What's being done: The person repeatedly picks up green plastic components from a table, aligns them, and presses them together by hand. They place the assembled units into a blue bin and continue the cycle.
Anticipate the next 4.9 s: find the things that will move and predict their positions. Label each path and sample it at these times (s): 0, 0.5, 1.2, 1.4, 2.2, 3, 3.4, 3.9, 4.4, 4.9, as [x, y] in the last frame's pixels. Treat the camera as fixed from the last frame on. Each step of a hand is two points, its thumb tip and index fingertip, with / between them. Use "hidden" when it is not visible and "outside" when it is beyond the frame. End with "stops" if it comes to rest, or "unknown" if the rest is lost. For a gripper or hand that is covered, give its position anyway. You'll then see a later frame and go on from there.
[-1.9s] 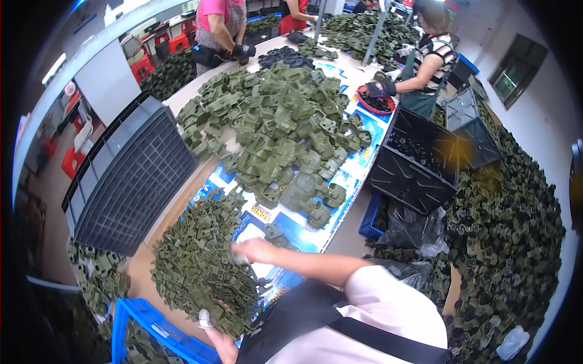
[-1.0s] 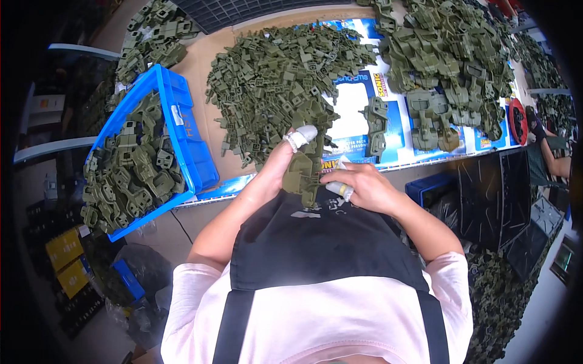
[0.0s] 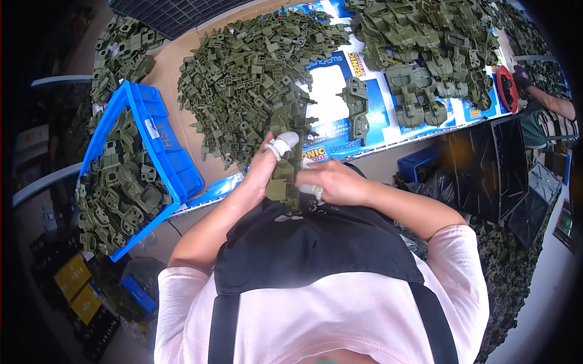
green plastic toy car body half: [287, 164] [262, 116] [247, 120] [242, 118] [295, 168] [285, 167] [270, 170] [284, 171] [276, 142] [311, 157]
green plastic toy car body half: [356, 109] [336, 94] [265, 118] [257, 114] [298, 163] [284, 161] [271, 165] [285, 165] [281, 135] [315, 152]
left hand: [291, 136]/[293, 131] [260, 110]/[258, 93] [261, 117]/[238, 95] [247, 116]/[228, 103] [284, 177]/[306, 143] [260, 187]/[252, 134] [274, 186]/[260, 147] [274, 182]/[265, 148] [282, 154]/[257, 101] [283, 175]/[274, 111]
right hand: [319, 189]/[301, 185] [334, 126]/[342, 97] [301, 141]/[297, 103] [295, 139]/[280, 136] [320, 175]/[314, 142] [328, 162]/[322, 131] [272, 176]/[246, 143] [288, 169]/[254, 140] [298, 139]/[296, 72] [344, 167]/[341, 116]

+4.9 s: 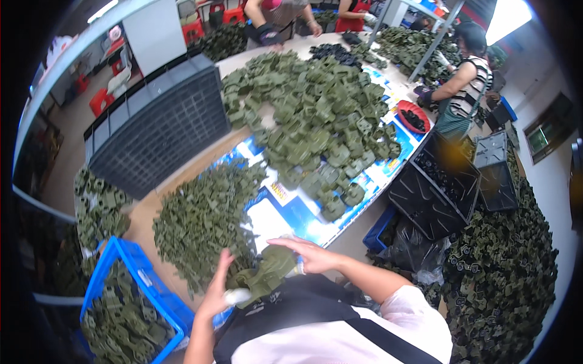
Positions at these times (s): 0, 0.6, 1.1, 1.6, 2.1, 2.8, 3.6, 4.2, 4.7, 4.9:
green plastic toy car body half: [262, 276] [277, 236] [380, 94] hidden hidden hidden hidden hidden hidden hidden
green plastic toy car body half: [264, 271] [279, 233] [380, 92] hidden hidden hidden hidden hidden hidden hidden
green plastic toy car body half: hidden hidden hidden [122, 318] [202, 268] [242, 247] [235, 249] [210, 274] [195, 268] [201, 262]
green plastic toy car body half: hidden hidden hidden hidden [207, 265] [245, 242] [249, 244] [289, 222] stops
left hand: [249, 293]/[228, 253] [242, 294]/[201, 262] [123, 327]/[106, 315] [136, 335]/[115, 327] [201, 271]/[190, 251] [211, 256]/[205, 222] [250, 277]/[222, 246] [191, 272]/[215, 268] [182, 261]/[196, 256] [193, 257]/[204, 251]
right hand: [290, 274]/[271, 242] [306, 244]/[303, 223] [377, 102]/[380, 89] [311, 220]/[307, 208] [232, 283]/[217, 261] [266, 257]/[250, 231] [254, 270]/[256, 234] [293, 234]/[294, 211] [255, 187]/[255, 181] [256, 185]/[256, 177]

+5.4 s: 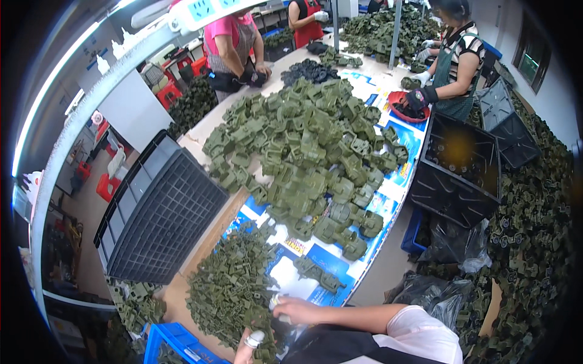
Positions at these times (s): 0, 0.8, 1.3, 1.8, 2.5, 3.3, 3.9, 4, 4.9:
green plastic toy car body half: [261, 335] [267, 340] [274, 336] [278, 338] [246, 341] [256, 343] [265, 332] [278, 332] [302, 338]
left hand: [268, 333]/[266, 322] [267, 341]/[264, 331] [279, 344]/[275, 332] [279, 343]/[282, 334] [229, 335]/[243, 329] [236, 338]/[251, 329] [243, 328]/[265, 322] [254, 322]/[273, 317] [289, 326]/[291, 319]
right hand: [287, 317]/[277, 315] [293, 329]/[282, 324] [295, 331]/[287, 329] [298, 335]/[289, 333] [307, 278]/[296, 271] [293, 306]/[281, 302] [312, 335]/[304, 331] [314, 334]/[304, 330] [333, 340]/[315, 347]

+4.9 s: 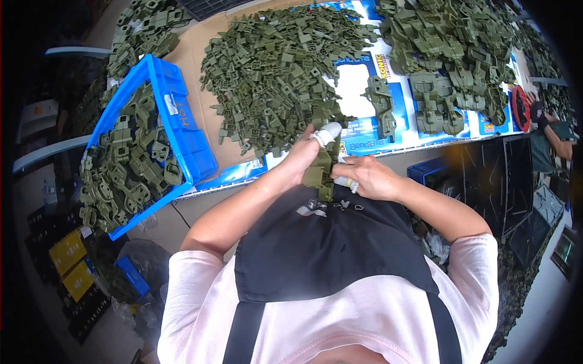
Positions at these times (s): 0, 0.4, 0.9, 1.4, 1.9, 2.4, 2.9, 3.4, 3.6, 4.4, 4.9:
green plastic toy car body half: [323, 155] [296, 116] [287, 117] [328, 139] [321, 161] [320, 164] [319, 160] [318, 158] [322, 160] [333, 144] [360, 98]
green plastic toy car body half: [381, 107] [380, 103] [302, 115] [332, 135] [324, 156] [324, 159] [319, 152] [319, 152] [323, 155] [336, 138] [361, 94]
left hand: [331, 129]/[325, 126] [294, 102]/[296, 92] [308, 117]/[285, 92] [330, 139]/[322, 88] [315, 172]/[341, 138] [318, 168]/[340, 141] [291, 175]/[294, 118] [307, 174]/[305, 131] [307, 169]/[307, 131] [306, 165]/[306, 104] [314, 140]/[278, 76]
right hand: [357, 183]/[335, 175] [375, 129]/[388, 104] [322, 159]/[325, 115] [340, 156]/[344, 117] [345, 172]/[337, 140] [343, 168]/[332, 144] [357, 169]/[352, 135] [315, 167]/[298, 117] [320, 161]/[301, 116] [362, 154]/[362, 112] [399, 116]/[407, 84]

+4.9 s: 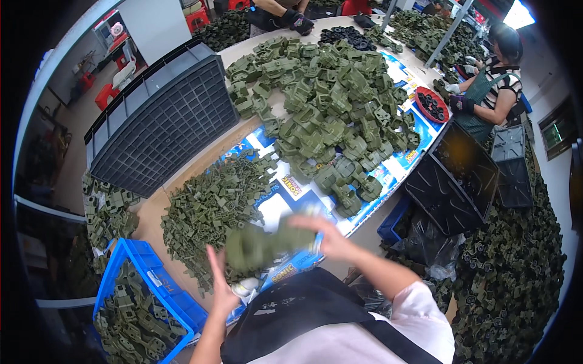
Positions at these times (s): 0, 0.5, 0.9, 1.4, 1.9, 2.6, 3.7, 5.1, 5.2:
green plastic toy car body half: [267, 246] [343, 82] hidden hidden hidden hidden hidden hidden hidden
green plastic toy car body half: [269, 240] [340, 81] hidden hidden hidden hidden hidden hidden hidden
green plastic toy car body half: hidden hidden [129, 281] [250, 273] [248, 265] [215, 279] [242, 288] [267, 288] [267, 288]
green plastic toy car body half: hidden hidden [130, 276] [255, 268] [264, 258] [302, 226] stops
small green plastic insert: hidden hidden hidden hidden hidden [274, 183] [254, 267] [276, 296] [276, 296]
left hand: [254, 285]/[212, 251] [156, 314]/[141, 309] [137, 291]/[130, 288] [246, 293]/[254, 285] [272, 287]/[224, 261] [201, 271]/[216, 261] [252, 289]/[246, 268] [263, 264]/[271, 261] [264, 264]/[271, 260]
right hand: [303, 240]/[296, 213] [351, 88]/[338, 72] [322, 201]/[314, 188] [263, 281]/[260, 255] [279, 280]/[267, 249] [279, 182]/[273, 178] [267, 270]/[257, 265] [292, 299]/[283, 297] [293, 299]/[283, 298]

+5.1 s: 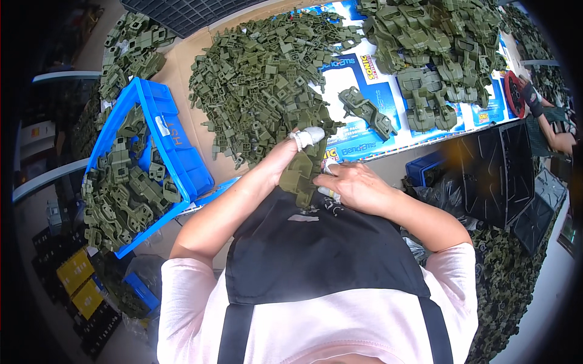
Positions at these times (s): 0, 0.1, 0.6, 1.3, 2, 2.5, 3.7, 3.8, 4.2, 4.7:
green plastic toy car body half: [308, 164] [308, 164] [302, 162] [272, 121] [294, 137] [314, 167] [311, 171] [312, 168] [315, 151] [316, 152]
green plastic toy car body half: [367, 113] [367, 113] [367, 113] [294, 118] [299, 129] [318, 161] [310, 165] [312, 162] [321, 146] [322, 141]
left hand: [317, 131]/[325, 132] [318, 132]/[325, 132] [309, 132]/[316, 133] [287, 123]/[261, 99] [299, 137]/[270, 77] [307, 175]/[327, 141] [299, 186]/[295, 146] [305, 182]/[297, 138] [307, 156]/[304, 111] [297, 173]/[263, 106]
right hand: [335, 188]/[325, 182] [336, 189]/[325, 183] [331, 192]/[317, 179] [304, 152]/[316, 112] [323, 152]/[324, 111] [335, 174]/[326, 148] [315, 178]/[285, 140] [320, 169]/[293, 132] [336, 156]/[336, 88] [355, 170]/[360, 128]

